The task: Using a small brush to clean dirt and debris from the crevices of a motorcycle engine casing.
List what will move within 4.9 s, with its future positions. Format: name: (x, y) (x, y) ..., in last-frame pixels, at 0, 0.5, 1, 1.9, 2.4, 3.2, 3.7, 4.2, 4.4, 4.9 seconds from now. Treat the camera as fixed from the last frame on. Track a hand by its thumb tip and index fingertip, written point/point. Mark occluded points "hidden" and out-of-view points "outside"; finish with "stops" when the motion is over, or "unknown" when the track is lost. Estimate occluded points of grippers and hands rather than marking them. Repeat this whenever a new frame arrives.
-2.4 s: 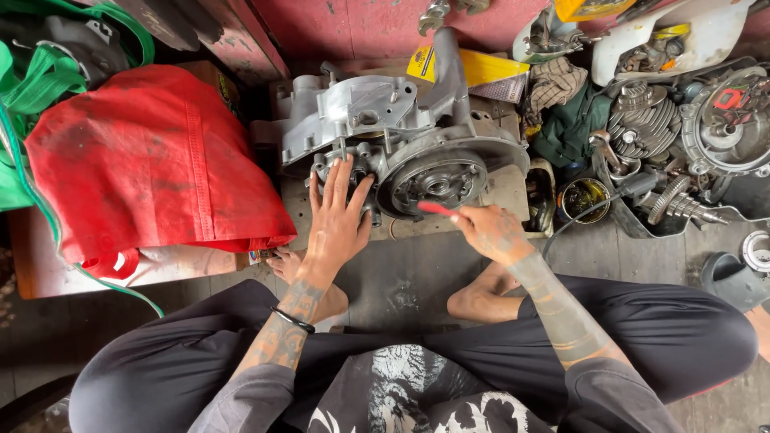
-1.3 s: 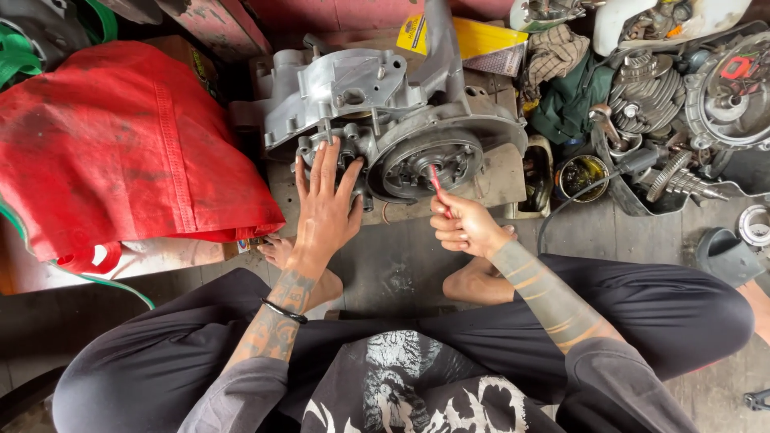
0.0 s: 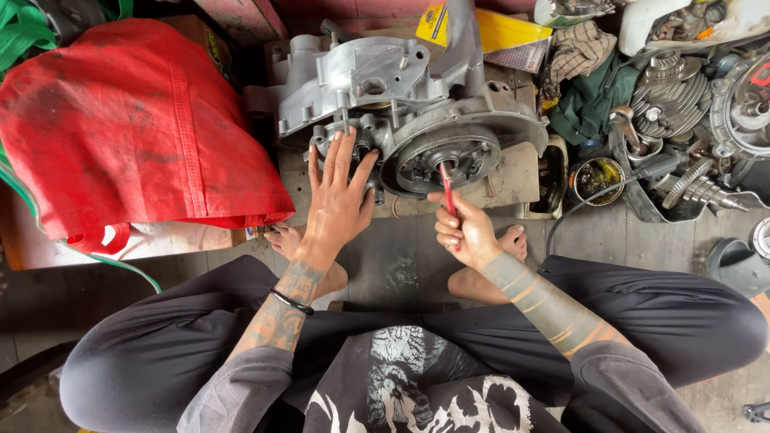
red toothbrush: (450, 202) (449, 201) (445, 202) (464, 206) (452, 183) (454, 192) (478, 188) (475, 191) (463, 202) (451, 212)
right hand: (455, 191)/(431, 198) (448, 198)/(448, 200) (452, 196)/(443, 199) (470, 197)/(459, 211) (454, 191)/(451, 185) (458, 194)/(452, 190) (478, 187)/(474, 184) (474, 191)/(468, 188) (463, 199)/(454, 198) (457, 209)/(441, 214)

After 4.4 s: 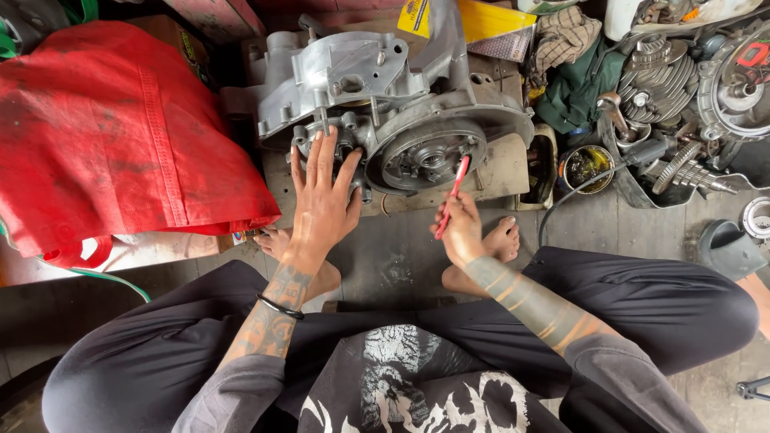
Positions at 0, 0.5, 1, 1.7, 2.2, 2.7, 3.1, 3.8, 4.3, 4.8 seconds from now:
red toothbrush: (452, 197) (441, 208) (436, 214) (442, 208) (440, 209) (425, 220) (423, 217) (424, 205) (425, 190) (448, 172)
right hand: (453, 194)/(443, 194) (447, 204)/(431, 210) (441, 208)/(427, 215) (443, 206)/(432, 209) (440, 208)/(429, 212) (428, 213)/(416, 220) (422, 215)/(413, 222) (425, 208)/(430, 222) (431, 196)/(428, 209) (456, 177)/(452, 184)

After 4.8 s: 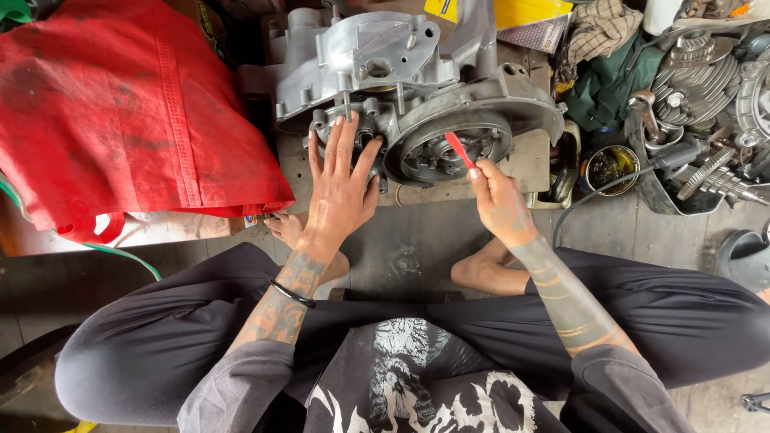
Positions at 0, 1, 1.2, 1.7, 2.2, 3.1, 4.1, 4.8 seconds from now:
red toothbrush: (470, 165) (476, 165) (472, 165) (475, 156) (480, 161) (476, 164) (446, 173) (409, 216)
left hand: (374, 170)/(381, 137) (380, 168)/(380, 142) (395, 188)/(403, 162) unknown
right hand: (479, 171)/(473, 177) (482, 171)/(476, 184) (482, 168)/(475, 182) (482, 165)/(479, 174) (474, 174)/(469, 189) (481, 172)/(476, 185) (447, 180)/(451, 187) (414, 228)/(415, 213)

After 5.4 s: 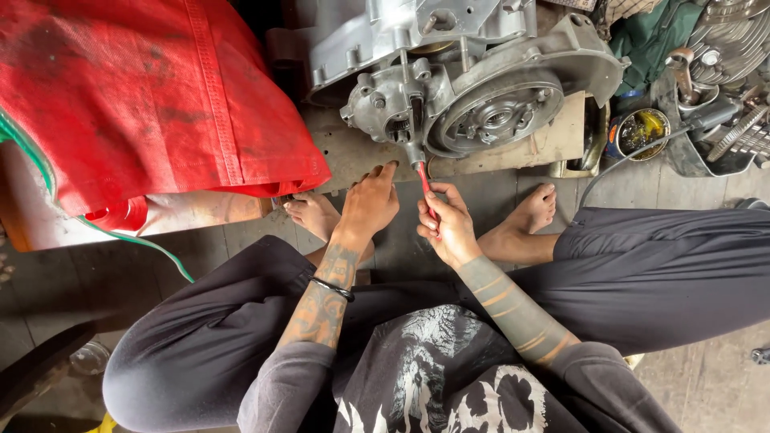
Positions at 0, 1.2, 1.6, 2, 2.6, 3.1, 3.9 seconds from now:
red toothbrush: (428, 197) (429, 200) (428, 201) (425, 202) (425, 221) (429, 204) (434, 196)
left hand: (387, 187)/(392, 165) (395, 194)/(388, 181) (394, 193)/(389, 179) (394, 194)/(388, 177) (394, 193)/(390, 174) (393, 193)/(389, 173) (403, 177)/(391, 159)
right hand: (429, 193)/(429, 187) (431, 196)/(434, 191) (427, 200)/(427, 195) (422, 198)/(421, 190) (428, 223)/(421, 225) (429, 196)/(423, 199) (434, 190)/(426, 193)

